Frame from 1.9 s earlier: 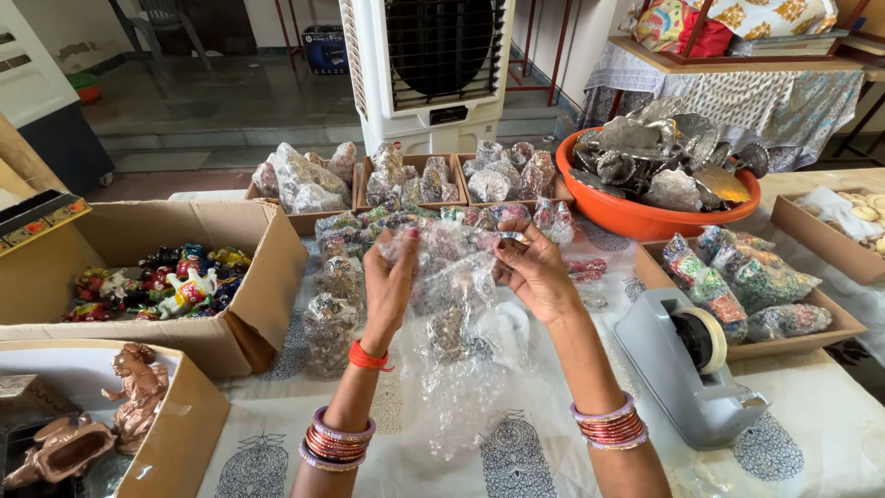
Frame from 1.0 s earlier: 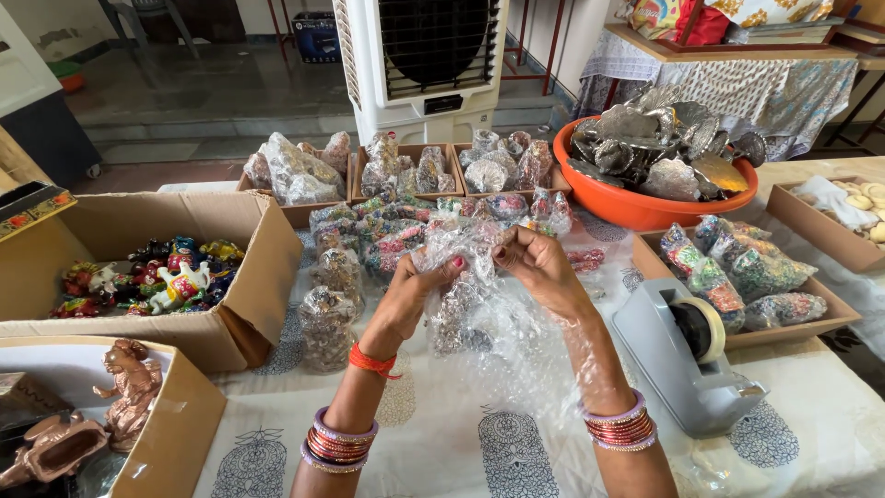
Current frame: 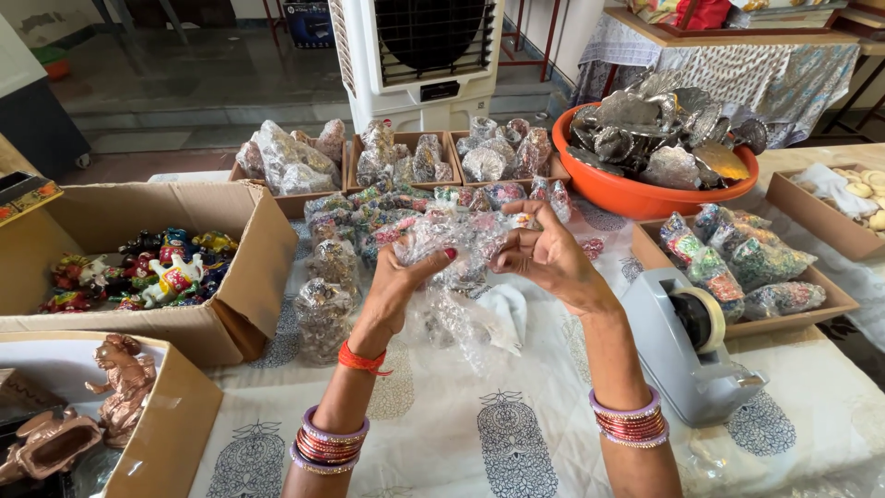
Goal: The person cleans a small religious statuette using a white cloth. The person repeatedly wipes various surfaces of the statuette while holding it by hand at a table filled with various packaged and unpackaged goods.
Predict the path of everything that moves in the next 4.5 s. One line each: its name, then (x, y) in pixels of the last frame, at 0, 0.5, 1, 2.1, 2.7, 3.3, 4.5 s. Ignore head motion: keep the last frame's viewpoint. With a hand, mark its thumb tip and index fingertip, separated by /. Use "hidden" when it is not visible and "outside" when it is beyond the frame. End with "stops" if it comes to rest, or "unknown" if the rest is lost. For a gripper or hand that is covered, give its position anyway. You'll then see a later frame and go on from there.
clear bubble wrap sheet: (456, 270) (447, 272) (453, 279) (465, 295) (486, 309) (482, 313) (492, 257)
left hand: (450, 258)/(447, 251) (445, 248)/(439, 234) (467, 267)/(462, 251) (474, 289)/(467, 259) (488, 297)/(491, 278) (488, 296)/(488, 283) (438, 251)/(441, 242)
right hand: (506, 255)/(502, 215) (491, 270)/(491, 259) (498, 256)/(494, 244) (607, 268)/(604, 252) (729, 476)/(736, 463) (705, 444)/(717, 406) (552, 195)/(562, 180)

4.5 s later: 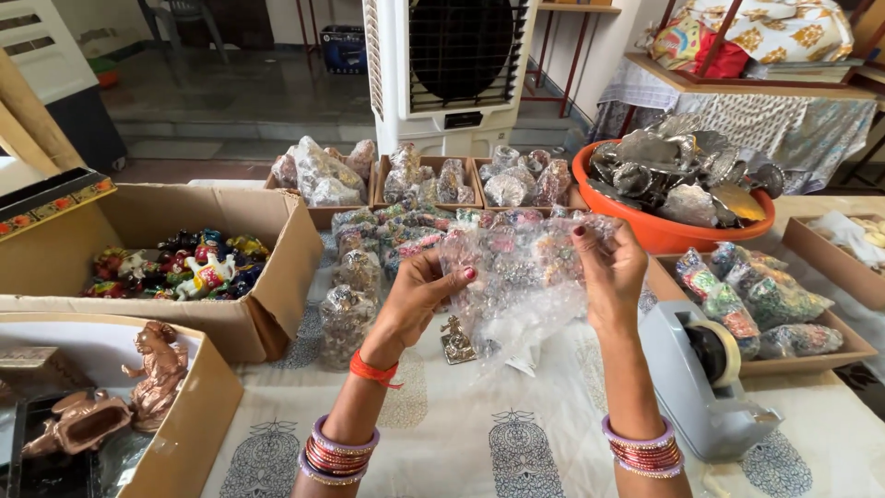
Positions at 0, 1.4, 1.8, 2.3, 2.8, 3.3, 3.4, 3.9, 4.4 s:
clear bubble wrap sheet: (519, 284) (528, 289) (524, 279) (513, 279) (510, 308) (510, 317) (510, 318) (503, 303) (488, 305)
left hand: (467, 275)/(470, 267) (482, 296)/(482, 290) (468, 281)/(470, 277) (473, 273)/(480, 266) (455, 255)/(471, 259) (455, 254)/(472, 259) (454, 252)/(470, 260) (473, 292)/(487, 261) (476, 275)/(472, 267)
right hand: (579, 230)/(588, 216) (592, 222)/(599, 220) (597, 218)/(603, 214) (542, 250)/(558, 229) (479, 294)/(489, 269) (484, 305)/(486, 287) (481, 302)/(486, 284) (521, 286)/(526, 240) (518, 335)/(504, 317)

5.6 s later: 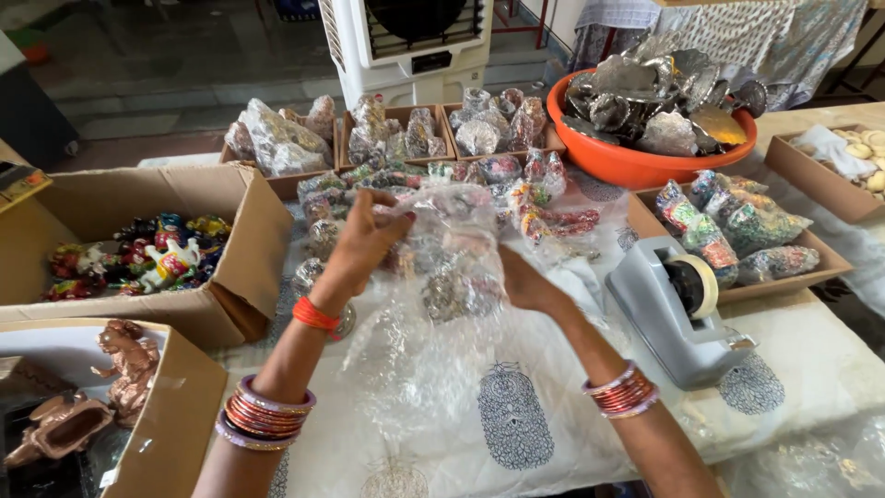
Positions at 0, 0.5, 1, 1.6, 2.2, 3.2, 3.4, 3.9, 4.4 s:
clear bubble wrap sheet: (436, 290) (454, 265) (468, 264) (473, 263) (476, 276) (486, 329) (459, 317) (461, 311) (461, 309)
small metal deity statuette: (445, 293) (445, 293) (445, 293) (445, 293) (445, 293) (488, 292) (471, 293) (465, 293) (460, 290)
bunch of crumpled plastic wrap: (816, 463) (816, 463) (816, 463) (816, 463) (816, 463) (816, 463) (816, 463) (816, 463) outside
left hand: (409, 216)/(394, 203) (409, 216)/(409, 217) (418, 235)/(414, 231) (426, 248)/(411, 243) (422, 254)/(399, 236) (484, 294)/(489, 272) (473, 297)/(476, 271) (464, 294)/(463, 268) (450, 295)/(450, 271)
right hand: (473, 286)/(467, 239) (487, 286)/(479, 261) (523, 238)/(539, 195) (524, 253)/(523, 229) (527, 258)/(537, 233) (503, 299)/(505, 275) (558, 332)/(563, 283) outside/(798, 444) outside

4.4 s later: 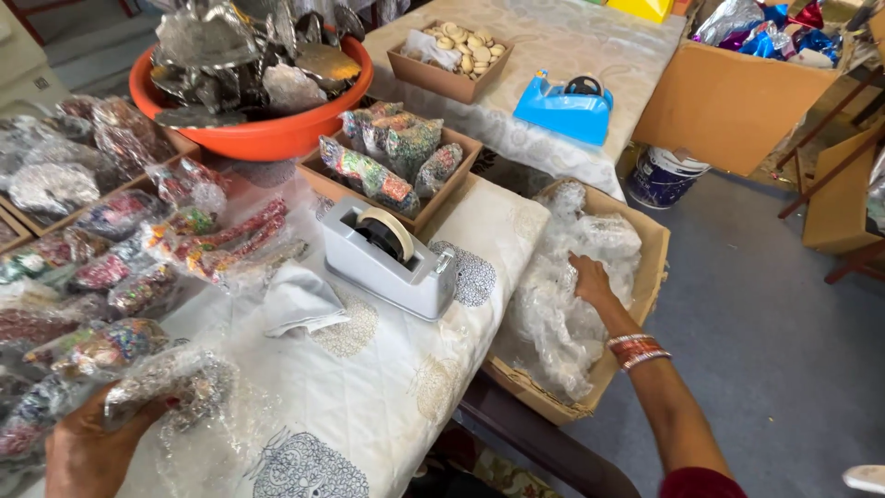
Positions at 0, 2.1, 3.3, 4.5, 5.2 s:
clear bubble wrap sheet: (194, 408) (189, 401) (174, 414) (112, 419) (146, 446)
small metal deity statuette: (182, 383) (181, 376) (174, 392) (62, 424) (127, 422)
bunch of crumpled plastic wrap: (574, 284) hidden (584, 270) (536, 292) (536, 292)
left hand: (164, 408)/(143, 382) (163, 396)/(138, 376) (160, 410)/(116, 387) (77, 427)/(59, 399) (106, 436)/(134, 394)

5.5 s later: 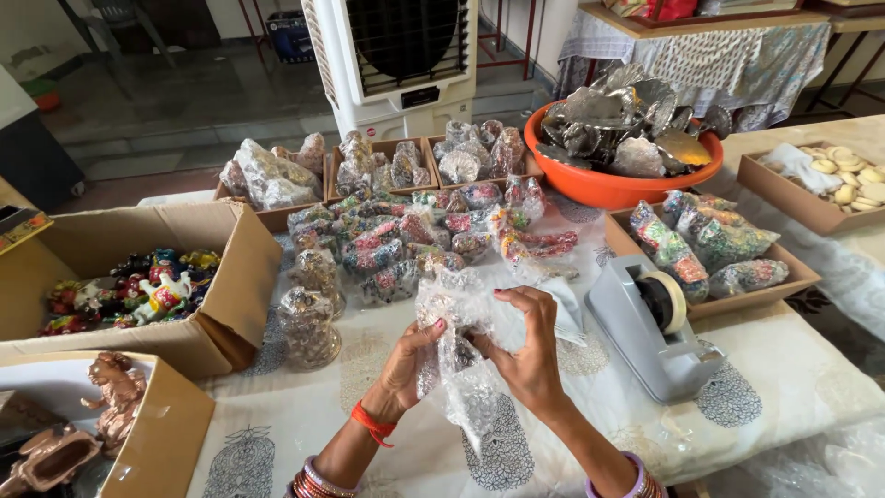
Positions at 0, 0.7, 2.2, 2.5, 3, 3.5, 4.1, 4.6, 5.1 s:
clear bubble wrap sheet: (460, 346) (444, 339) (442, 359) (450, 369) (450, 369) (450, 369) (465, 364) (471, 370) (471, 384)
small metal deity statuette: (454, 325) (442, 317) (436, 351) (452, 353) (464, 360) (466, 371) (471, 380) stops
left hand: (443, 322)/(458, 308) (441, 340)/(430, 296) (456, 439)/(448, 370) (456, 418)/(436, 357) (438, 366)/(440, 352) (433, 319)/(418, 299) (430, 301)/(396, 266) (428, 318)/(422, 291) (428, 430)/(444, 420)
right hand: (473, 335)/(501, 294) (465, 339)/(479, 317) (462, 384)/(446, 354) (475, 366)/(465, 354) (486, 392)/(477, 376) (494, 401)/(484, 389) (475, 309)/(497, 270) (506, 317)/(509, 302) (536, 416)/(514, 400)

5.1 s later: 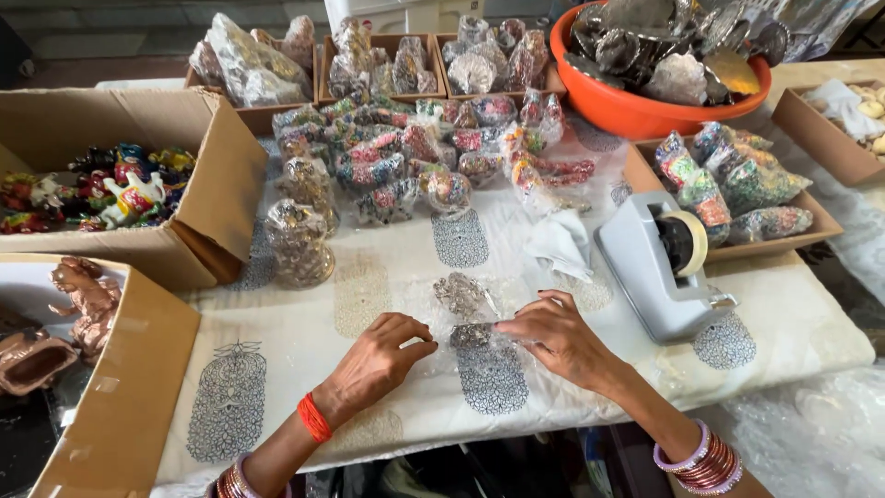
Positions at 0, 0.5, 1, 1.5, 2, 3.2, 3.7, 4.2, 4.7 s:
clear bubble wrap sheet: (463, 311) (462, 311) (474, 312) (477, 322) (481, 324) (453, 326) (441, 316) (461, 314) (467, 312)
left hand: (412, 353)/(429, 344) (438, 314)/(449, 307) (459, 330)/(471, 320) (460, 329)/(473, 320) (455, 330)/(473, 321) (430, 339)/(415, 310) (418, 357)/(402, 349) (467, 347)/(468, 334) (439, 351)/(458, 320)
right hand: (524, 345)/(503, 329) (519, 345)/(491, 341) (523, 369)/(504, 349) (516, 355)/(539, 338) (542, 362)/(522, 337) (479, 340)/(470, 321) (477, 338)/(462, 313) (477, 337)/(468, 318) (478, 355)/(467, 319)

